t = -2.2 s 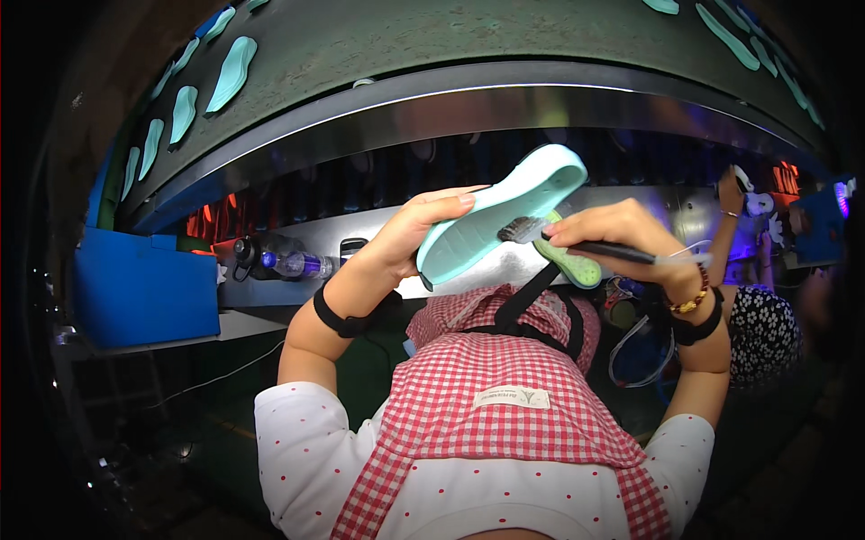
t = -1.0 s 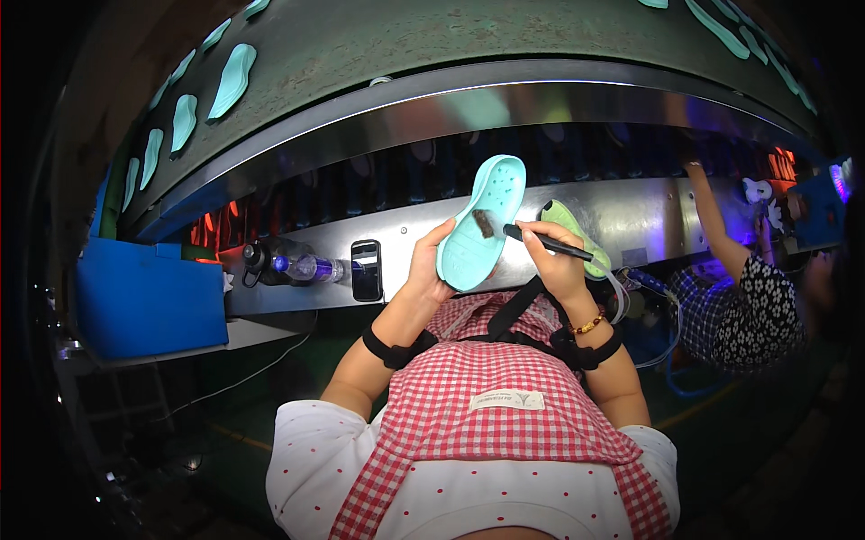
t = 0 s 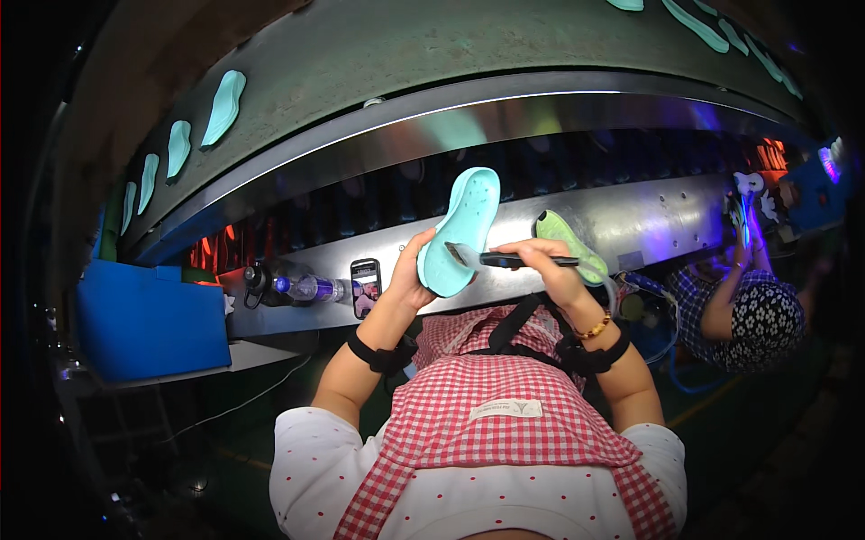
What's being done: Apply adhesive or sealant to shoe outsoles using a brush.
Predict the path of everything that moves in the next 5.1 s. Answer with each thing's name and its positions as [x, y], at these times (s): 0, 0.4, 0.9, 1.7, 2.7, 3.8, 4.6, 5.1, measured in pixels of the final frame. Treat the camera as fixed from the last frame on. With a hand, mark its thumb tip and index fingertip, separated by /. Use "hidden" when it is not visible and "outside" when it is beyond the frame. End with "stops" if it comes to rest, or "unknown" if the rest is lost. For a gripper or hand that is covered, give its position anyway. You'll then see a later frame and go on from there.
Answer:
turquoise shoe outsole: [461, 232] [474, 237] [477, 253] [296, 139] hidden [206, 116] stops
turquoise shoe outsole: hidden hidden hidden hidden hidden [353, 214] [482, 260] [449, 253]
black-handled glue brush with tube: [508, 259] [542, 219] [543, 232] [614, 232] [607, 233] [563, 196] [511, 205] [512, 268]
left hand: [431, 230]/[461, 229] [440, 235]/[473, 232] [455, 243]/[490, 241] [275, 148]/[320, 115] outside [336, 258]/[372, 219] [421, 231]/[486, 214] [390, 230]/[454, 214]
right hand: [523, 250]/[502, 248] [550, 213]/[533, 210] [559, 226]/[540, 221] [659, 239]/[630, 227] [621, 233]/[608, 225] [562, 200]/[556, 185] [503, 207]/[498, 196] [508, 282]/[496, 268]

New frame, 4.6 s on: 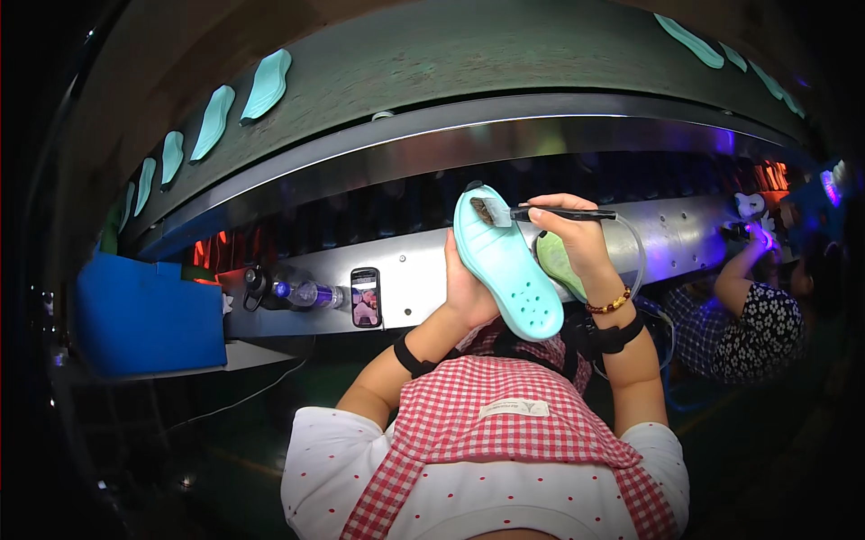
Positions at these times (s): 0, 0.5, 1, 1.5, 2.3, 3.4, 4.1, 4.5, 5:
turquoise shoe outsole: [506, 263] [474, 254] [473, 235] [441, 201] [454, 184] [536, 265] [485, 264] [497, 266] [486, 249]
black-handled glue brush with tube: [541, 213] [541, 271] [544, 292] [550, 277] [562, 273] [560, 315] [587, 331] [544, 274] [551, 309]
left hand: [449, 229]/[514, 220] [420, 225]/[483, 216] [412, 205]/[489, 189] [363, 201]/[453, 161] [368, 178]/[466, 140] [497, 246]/[521, 253] [413, 226]/[465, 227] [435, 219]/[514, 216] [425, 211]/[508, 201]
right hand: [534, 215]/[529, 203] [536, 284]/[525, 271] [533, 298]/[524, 280] [549, 285]/[543, 264] [553, 285]/[549, 268] [562, 327]/[547, 314] [573, 340]/[568, 324] [541, 281]/[540, 267] [539, 314]/[533, 299]

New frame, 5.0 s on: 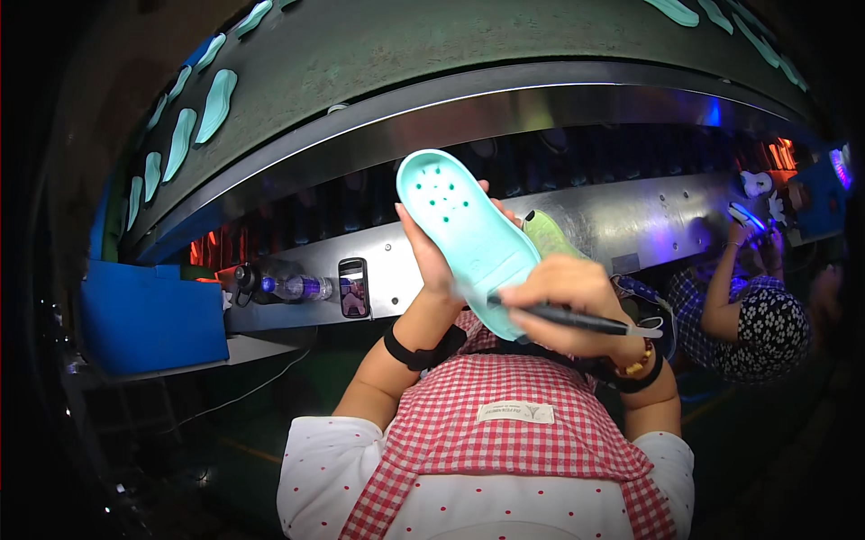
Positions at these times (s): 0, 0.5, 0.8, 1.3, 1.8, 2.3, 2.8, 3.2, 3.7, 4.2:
turquoise shoe outsole: [469, 240] [448, 203] [456, 168] [459, 157] [471, 136] [542, 200] [521, 233] [522, 223] [495, 216] [312, 49]
black-handled glue brush with tube: [541, 310] [561, 286] [555, 254] [540, 273] [547, 250] [572, 262] [590, 266] [557, 236] [558, 273] [636, 233]
left hand: [399, 203]/[491, 185] [359, 188]/[448, 150] [384, 183]/[465, 141] [399, 191]/[463, 158] [392, 175]/[458, 143] [485, 171]/[524, 186] [495, 205]/[515, 223] [474, 206]/[511, 212] [456, 212]/[487, 213] [275, 123]/[314, 101]
right hand: [528, 316]/[519, 300] [557, 298]/[549, 276] [566, 259]/[557, 241] [535, 278]/[526, 259] [543, 272]/[534, 253] [563, 295]/[551, 279] [583, 282]/[568, 270] [555, 248]/[544, 230] [537, 274]/[532, 256] [640, 233]/[640, 231]

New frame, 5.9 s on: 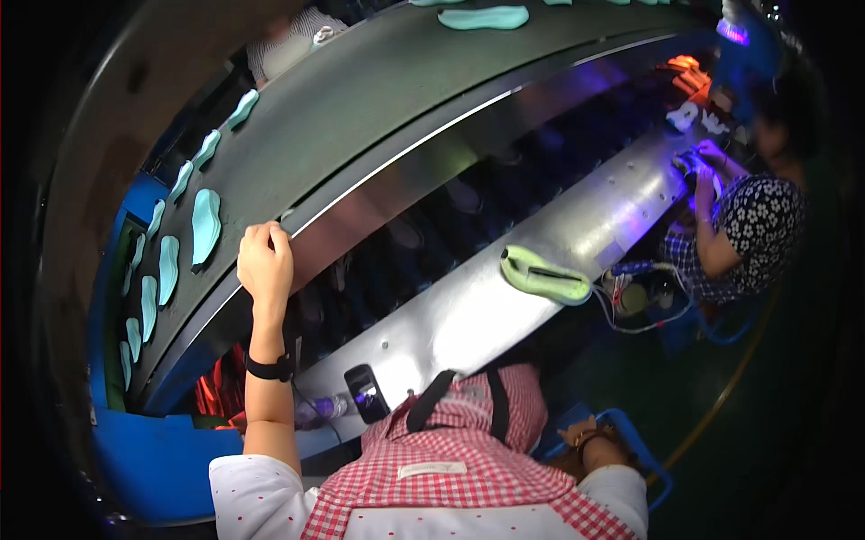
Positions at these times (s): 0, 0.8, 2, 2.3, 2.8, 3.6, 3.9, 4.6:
left hand: [274, 229]/[275, 231] [249, 217]/[254, 220] [240, 168]/[240, 173] [181, 146]/[191, 143] [209, 128]/[212, 127] [172, 212]/[179, 213] [166, 215]/[173, 215] [163, 228]/[171, 230]
right hand: [559, 428]/[572, 426] [555, 395]/[556, 398] [672, 342]/[669, 349] [654, 339]/[654, 343] [647, 350]/[652, 339] [565, 475]/[472, 437] outside unknown

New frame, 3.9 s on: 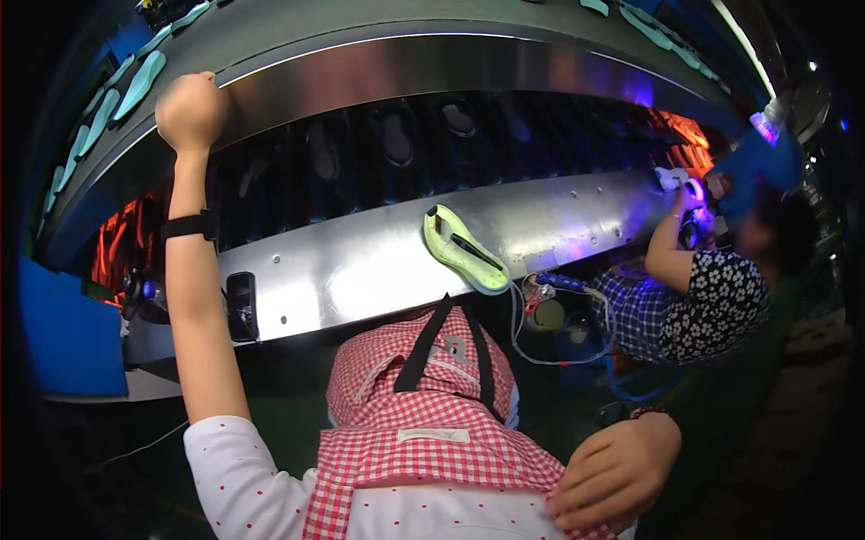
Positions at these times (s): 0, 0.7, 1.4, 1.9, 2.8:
left hand: [205, 76]/[211, 77] [194, 94]/[202, 97] [202, 64]/[208, 66] [265, 136]/[248, 102] [278, 313]/[245, 302]
right hand: [597, 531]/[561, 521] outside [519, 14]/[520, 17] [545, 16]/[539, 19] [549, 49]/[541, 43]

